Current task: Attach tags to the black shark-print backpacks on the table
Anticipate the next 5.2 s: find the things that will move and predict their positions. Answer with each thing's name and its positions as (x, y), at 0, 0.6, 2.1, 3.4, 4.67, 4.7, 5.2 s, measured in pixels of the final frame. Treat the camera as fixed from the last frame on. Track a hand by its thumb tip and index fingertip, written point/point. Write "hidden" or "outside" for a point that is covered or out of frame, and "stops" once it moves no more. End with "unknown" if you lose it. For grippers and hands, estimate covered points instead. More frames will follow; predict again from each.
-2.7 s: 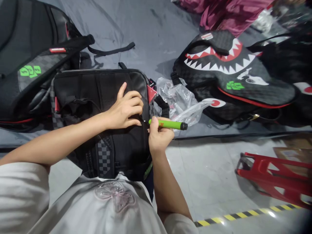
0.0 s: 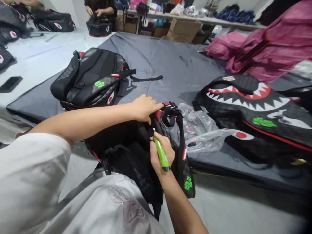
black shark-print backpack: (139, 150) (138, 145) (137, 142) (136, 141) (135, 143) (135, 143) (133, 144)
green pen-shaped tool: (161, 153) (167, 140) (159, 134) (160, 134) (158, 134) (159, 134) (158, 137)
left hand: (150, 123)/(161, 107) (146, 126)/(166, 105) (147, 122)/(157, 104) (147, 121)/(156, 105) (147, 121)/(155, 106) (147, 121)/(155, 106) (135, 126)/(152, 100)
right hand: (155, 141)/(156, 131) (156, 133)/(161, 129) (154, 133)/(148, 130) (158, 135)/(148, 131) (154, 134)/(150, 128) (154, 134)/(150, 128) (153, 136)/(149, 130)

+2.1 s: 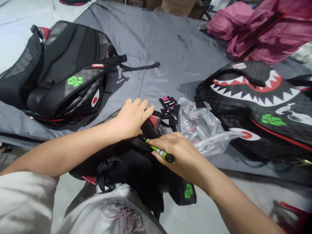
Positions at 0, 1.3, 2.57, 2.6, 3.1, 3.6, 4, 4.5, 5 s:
black shark-print backpack: (132, 159) (130, 157) (129, 160) (129, 160) (126, 165) (129, 169) (126, 171) (122, 164) (121, 165)
green pen-shaped tool: (158, 150) (160, 151) (158, 151) (159, 151) (158, 155) (140, 155) (133, 149) (134, 147) (136, 148)
left hand: (142, 130)/(153, 106) (142, 129)/(153, 108) (143, 129)/(151, 109) (143, 130)/(151, 109) (128, 139)/(148, 102) (120, 130)/(140, 105) (118, 126)/(140, 106) (121, 125)/(140, 105) (120, 125)/(140, 105)
right hand: (152, 148)/(145, 143) (157, 150)/(144, 146) (152, 150)/(147, 142) (152, 150)/(146, 142) (151, 153)/(145, 145) (136, 156)/(130, 147) (129, 148)/(124, 139) (128, 146)/(126, 138) (129, 146)/(126, 138)

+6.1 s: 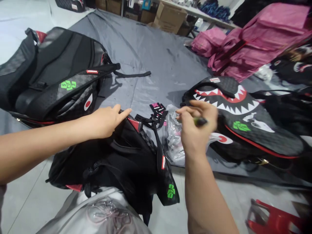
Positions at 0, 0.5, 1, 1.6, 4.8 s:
black shark-print backpack: (112, 159) (110, 163) (117, 161) (116, 163) (116, 59)
black shark-print backpack: (55, 77) (55, 77) (55, 77) (55, 77) (89, 156)
green pen-shaped tool: (198, 121) (163, 103) (159, 132) (122, 143) hidden
black and pink tag: hidden (156, 107) (138, 126) hidden hidden
left hand: (111, 127)/(130, 110) (111, 126)/(130, 110) (112, 127)/(130, 109) (106, 140)/(103, 110) (131, 198)/(137, 168)
right hand: (182, 113)/(187, 104) (155, 106)/(162, 103) (142, 126)/(146, 120) (123, 142)/(115, 141) unknown

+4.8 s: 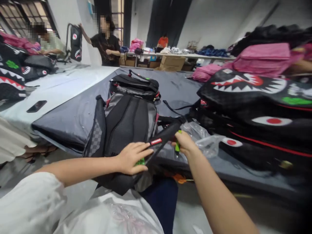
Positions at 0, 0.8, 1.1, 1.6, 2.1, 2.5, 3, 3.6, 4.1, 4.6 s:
black shark-print backpack: (124, 133) (138, 139) (137, 133) (132, 128) (129, 126) (128, 126) (129, 127) (133, 130) (133, 157) (135, 151)
green pen-shaped tool: hidden (185, 143) (175, 152) (176, 142) (173, 138) (172, 136) (172, 136) (171, 143) (159, 155) (162, 149)
left hand: (149, 171)/(154, 152) (170, 136)/(162, 133) (156, 118)/(148, 115) (156, 137)/(152, 132) (154, 137)/(151, 135) (155, 136)/(151, 135) (154, 137)/(151, 135) (157, 132)/(150, 124) (142, 132)/(146, 122) (142, 139)/(157, 118)

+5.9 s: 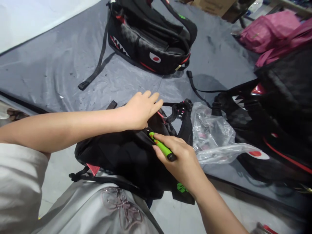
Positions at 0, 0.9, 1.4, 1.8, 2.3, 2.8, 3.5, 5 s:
black shark-print backpack: (132, 155) (131, 155) (133, 158) (133, 157) (133, 158) (131, 158) (130, 158) (127, 148)
green pen-shaped tool: (162, 146) (158, 144) (148, 141) (151, 144) (143, 139) (143, 137) (144, 138) (176, 98)
left hand: (146, 124)/(163, 104) (144, 123)/(161, 104) (128, 125)/(163, 99) (123, 116)/(160, 101) (125, 115)/(159, 102) (125, 116)/(159, 102) (126, 116)/(159, 102) (123, 113)/(158, 102)
right hand: (156, 144)/(150, 135) (156, 144)/(149, 136) (144, 141)/(139, 132) (146, 142)/(143, 132) (137, 137)/(135, 127) (136, 136)/(134, 127) (137, 135)/(135, 127) (168, 101)/(175, 99)

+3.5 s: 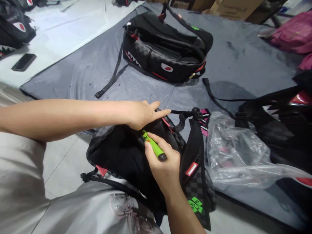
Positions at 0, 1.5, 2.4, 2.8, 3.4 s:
black shark-print backpack: (139, 166) (137, 155) (134, 162) (134, 163) (135, 174)
green pen-shaped tool: (154, 146) (192, 107) (236, 108) (229, 121) hidden
black and pink tag: hidden (184, 107) (219, 109) (213, 123) (254, 123)
left hand: (138, 123)/(172, 111) (135, 120)/(170, 111) (145, 127)/(169, 112) (147, 127)/(169, 110) (230, 131)/(215, 128)
right hand: (147, 143)/(146, 135) (182, 110)/(191, 108) (219, 113)/(221, 112) (221, 123)/(222, 122) (261, 136)/(268, 126)

